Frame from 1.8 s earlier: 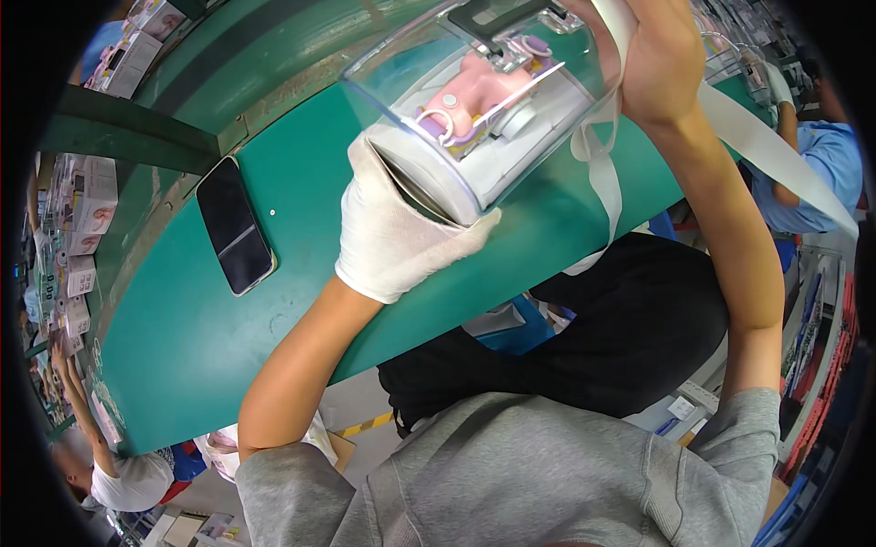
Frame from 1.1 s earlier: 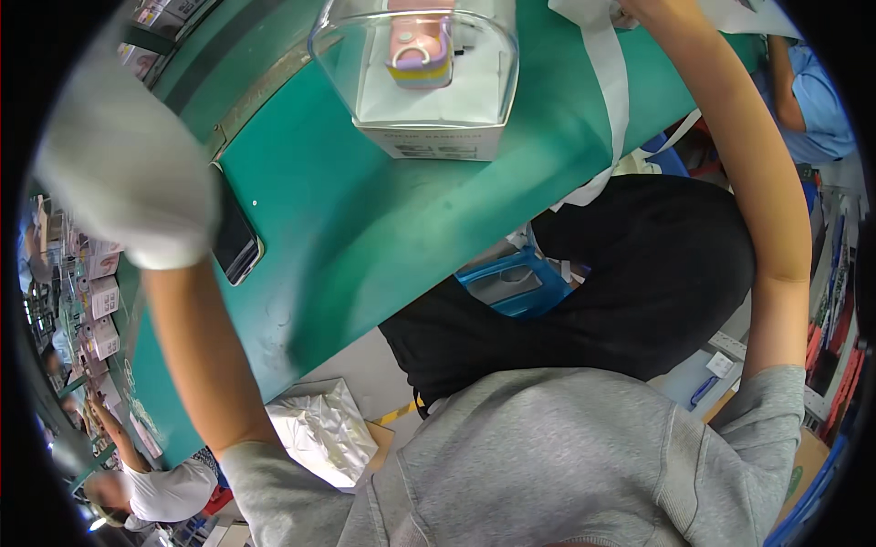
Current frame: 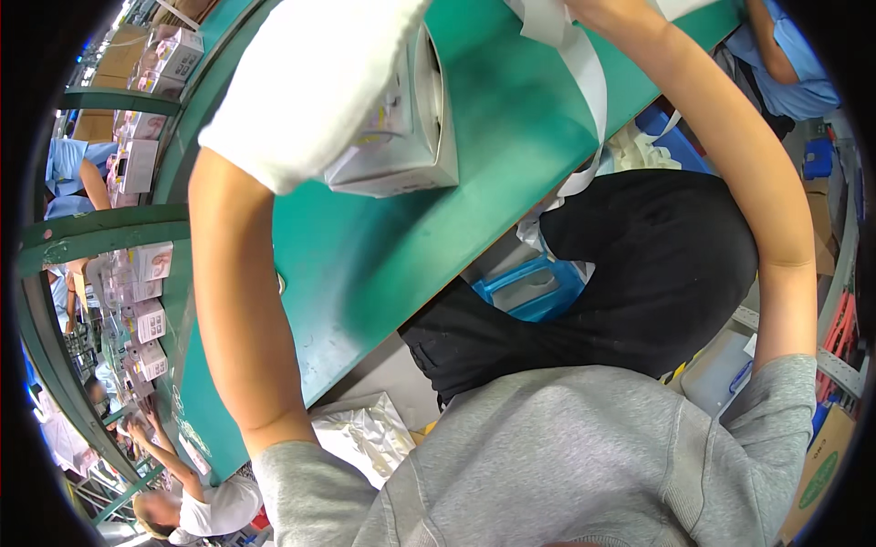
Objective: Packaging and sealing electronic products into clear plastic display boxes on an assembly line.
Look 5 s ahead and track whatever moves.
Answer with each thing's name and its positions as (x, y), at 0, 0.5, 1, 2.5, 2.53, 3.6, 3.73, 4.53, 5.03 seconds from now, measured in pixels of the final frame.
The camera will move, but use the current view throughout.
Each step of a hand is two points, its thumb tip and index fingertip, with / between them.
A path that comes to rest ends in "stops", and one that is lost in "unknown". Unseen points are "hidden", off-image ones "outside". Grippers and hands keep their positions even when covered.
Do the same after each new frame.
clear display box with pink toy camera: (400, 123) (386, 109) (388, 90) (379, 84) (379, 84) (379, 84) (379, 84) (379, 84) (351, 86)
long white sticker backing strip: (677, 7) (670, 6) (646, 58) (687, 120) (685, 124) (629, 112) (638, 120) (648, 131) (625, 79)
left hand: (375, 34)/outside (414, 48)/outside (396, 56)/outside (443, 185)/(371, 165) (465, 199)/(400, 165) (506, 220)/(485, 207) (514, 222)/(491, 207) (505, 193)/(484, 184) (436, 162)/(328, 153)
right hand: outside outside (468, 52)/(473, 73) (515, 95)/(513, 105) (508, 114)/(508, 123) (486, 210)/(506, 192) (491, 209)/(512, 190) (507, 179)/(512, 166) (480, 120)/(491, 125)

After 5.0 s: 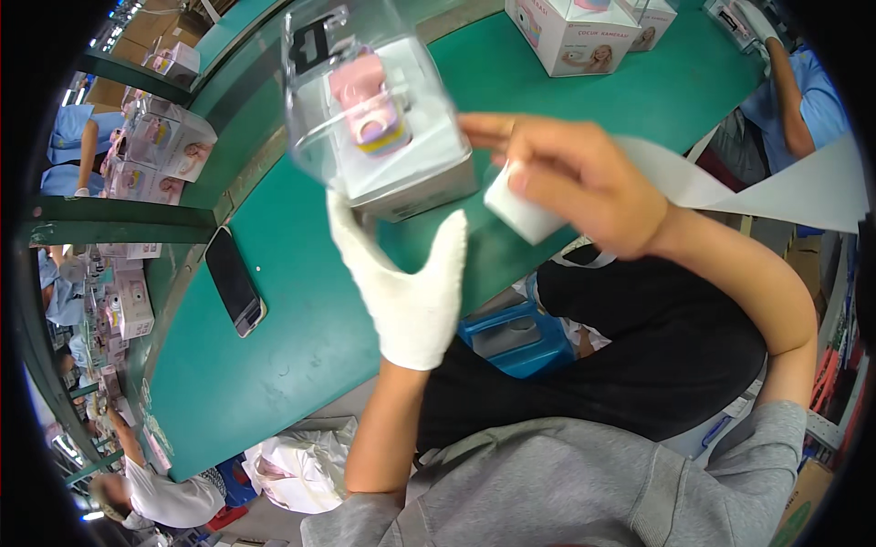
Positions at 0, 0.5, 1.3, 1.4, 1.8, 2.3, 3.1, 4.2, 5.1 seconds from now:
clear display box with pink toy camera: (376, 116) (342, 152) (330, 85) (337, 90) (356, 92) (315, 139) (353, 99) (627, 14) (627, 14)
clear display box with pink toy camera: hidden hidden (195, 85) (195, 85) (195, 85) (195, 85) (195, 85) (195, 85) (217, 39)
long white sticker backing strip: (677, 178) (679, 153) (614, 45) (609, 51) (589, 50) (612, 80) (565, 80) (732, 131) (705, 140)
left hand: (453, 217)/(336, 183) (313, 230)/(271, 133) (407, 161)/(288, 59) (412, 155)/(307, 64) (416, 138)/(371, 69) (385, 171)/(332, 110) (379, 178)/(310, 131) (480, 21)/outside (249, 35)/(214, 85)
right hand: (514, 188)/(523, 194) (517, 165)/(529, 166) (423, 134)/(421, 121) (420, 138)/(416, 126) (438, 131)/(437, 120) (408, 160)/(420, 141) (488, 208)/(499, 202) (645, 133)/(655, 136) (617, 145)/(630, 150)

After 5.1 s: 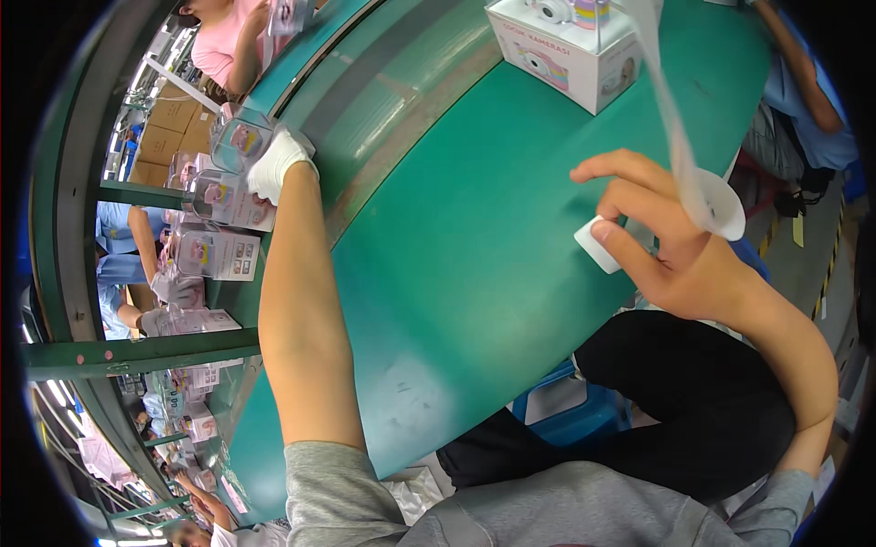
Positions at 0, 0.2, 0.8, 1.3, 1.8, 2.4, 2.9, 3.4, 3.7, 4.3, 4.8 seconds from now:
clear display box with pink toy camera: (253, 141) (284, 142) (414, 249) (414, 249) (414, 249) (414, 249) (414, 249) (409, 288) (400, 298) (472, 109) (569, 64)
long white sticker backing strip: (705, 198) (700, 238) (628, 465) (728, 433) (619, 449) (634, 421) (569, 304) (514, 267) (560, 320) (748, 189) (795, 195)
left hand: (283, 131)/(263, 178) (281, 129)/(269, 149) (457, 413)/(375, 402) (574, 434)/(559, 424) (515, 439)/(506, 436) (517, 436)/(506, 433) (422, 421)/(254, 425) (402, 365)/(295, 352) (392, 357)/(294, 371) (542, 189)/(401, 142) (569, 133)/(475, 94)
right hand: (609, 228)/(624, 229) (598, 235)/(616, 235) (537, 425)/(542, 407) (561, 446)/(583, 422) (492, 437)/(502, 420) (504, 426)/(528, 411) (464, 385)/(461, 387) (450, 367)/(454, 372) (459, 373)/(469, 374) (569, 254)/(583, 244) (637, 132)/(636, 126)

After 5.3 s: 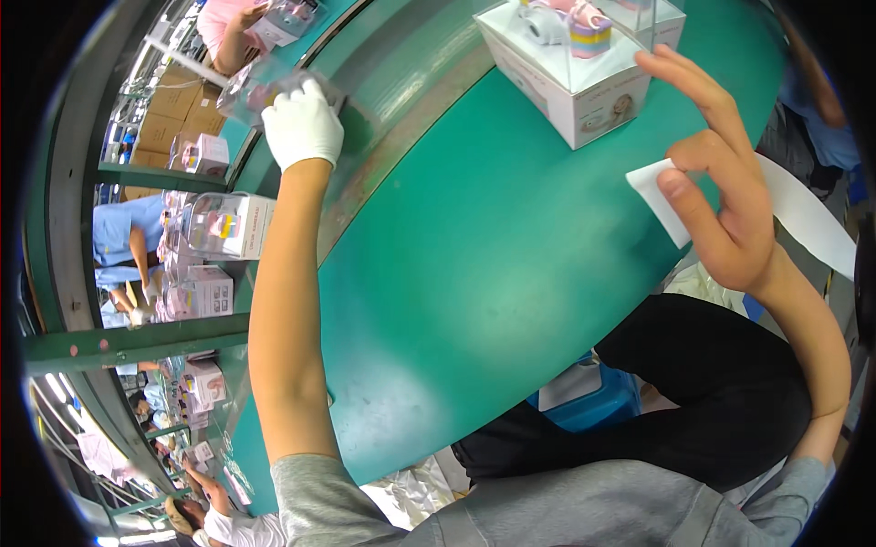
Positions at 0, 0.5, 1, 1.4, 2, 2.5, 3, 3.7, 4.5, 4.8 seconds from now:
clear display box with pink toy camera: (281, 98) (297, 112) (355, 274) (340, 329) (340, 329) (340, 329) (355, 323) (368, 318) (386, 187) (488, 74)
long white sticker backing strip: (801, 212) (786, 185) (790, 354) (733, 474) (696, 496) (675, 457) (701, 238) (728, 214) (740, 169) (812, 245)
left hand: (326, 110)/(297, 94) (286, 113)/(284, 108) (470, 342)/(458, 328) (536, 436)/(527, 429) (539, 459)/(524, 457) (507, 436)/(486, 424) (424, 376)/(263, 402) (398, 348)/(290, 405) (483, 234)/(338, 203) (570, 145)/(436, 115)
right hand: (672, 172)/(679, 174) (637, 214)/(647, 211) (580, 343)/(593, 335) (520, 459)/(535, 448) (515, 473)/(549, 455) (489, 444)/(502, 434) (452, 369)/(455, 357) (462, 347)/(499, 323) (568, 337)/(584, 317) (634, 274)/(650, 266)

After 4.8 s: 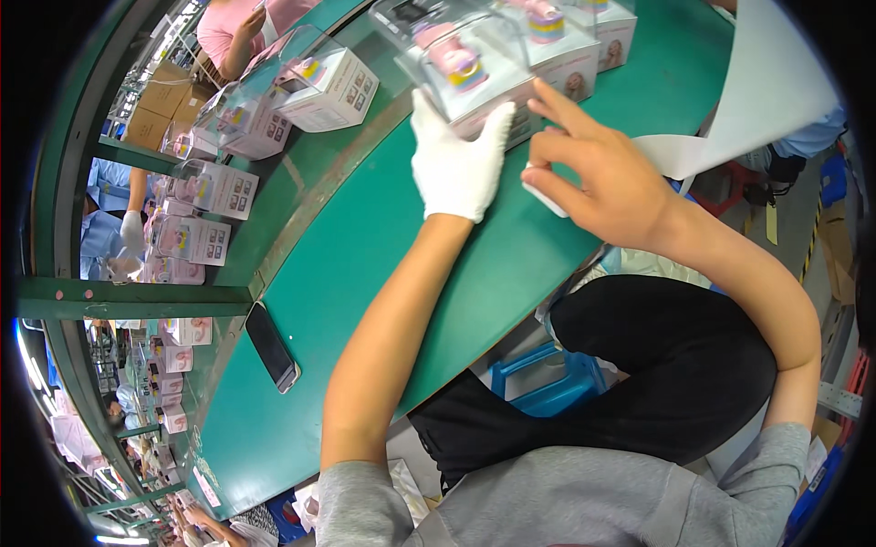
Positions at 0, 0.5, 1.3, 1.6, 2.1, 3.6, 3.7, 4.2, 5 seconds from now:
clear display box with pink toy camera: (458, 66) (483, 76) stops
clear display box with pink toy camera: (323, 85) (339, 75) (358, 212) (358, 212) (358, 212) (370, 220) (367, 221) (367, 216) (336, 235)
long white sticker backing strip: (691, 153) (669, 143) (682, 203) (644, 270) (706, 332) (560, 152) (558, 147) (597, 160) (612, 206)
left hand: (506, 111)/(421, 91) (363, 83)/(336, 75) (423, 312)/(405, 301) (460, 386)/(444, 366) (470, 395)/(453, 387) (387, 324)/(252, 272) (389, 316)/(256, 272) (383, 285)/(283, 278) (370, 314)/(312, 272)
right hand: (538, 177)/(553, 176) (542, 192)/(557, 189) (493, 282)/(515, 269) (449, 390)/(465, 378) (451, 411)/(468, 394) (427, 308)/(426, 303) (423, 304)/(423, 299) (415, 281)/(423, 273) (448, 323)/(462, 306)

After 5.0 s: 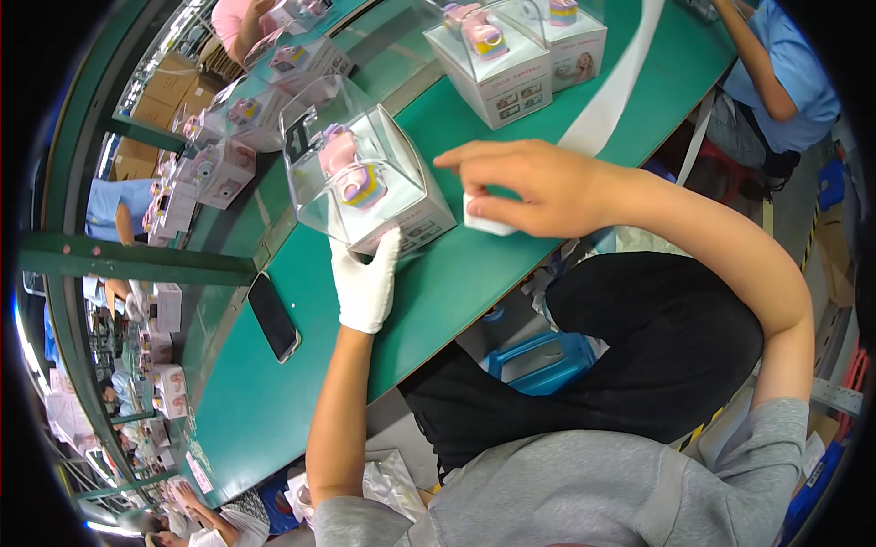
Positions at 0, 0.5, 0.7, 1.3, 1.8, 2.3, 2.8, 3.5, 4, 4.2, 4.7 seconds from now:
clear display box with pink toy camera: (363, 171) (445, 63) (490, 35) (520, 53) stops
clear display box with pink toy camera: (304, 63) (304, 63) (304, 63) (304, 63) (326, 40) (363, 57) (413, 122) (429, 143) (429, 143) (429, 143) (448, 141)
long white sticker backing strip: (602, 112) (643, 96) (666, 93) (688, 109) (676, 120) (685, 116) (645, 120) (651, 144) (609, 118) (580, 103) (583, 75)
left hand: (396, 230)/(342, 193) (473, 113)/(417, 88) (515, 81)/(451, 58) (338, 66)/(307, 60) (355, 49)/(340, 45) (364, 51)/(350, 56) (481, 220)/(469, 203) (532, 279)/(521, 272) (509, 246)/(504, 243) (489, 236)/(469, 223) (433, 195)/(362, 87)
right hand: (478, 206)/(489, 196) (519, 130)/(533, 128) (543, 104)/(559, 105) (565, 144)/(578, 140) (557, 160)/(568, 154) (560, 151)/(570, 144) (501, 209)/(516, 194) (502, 264)/(537, 242) (503, 237)/(521, 222) (494, 216)/(508, 204) (486, 189)/(491, 180)

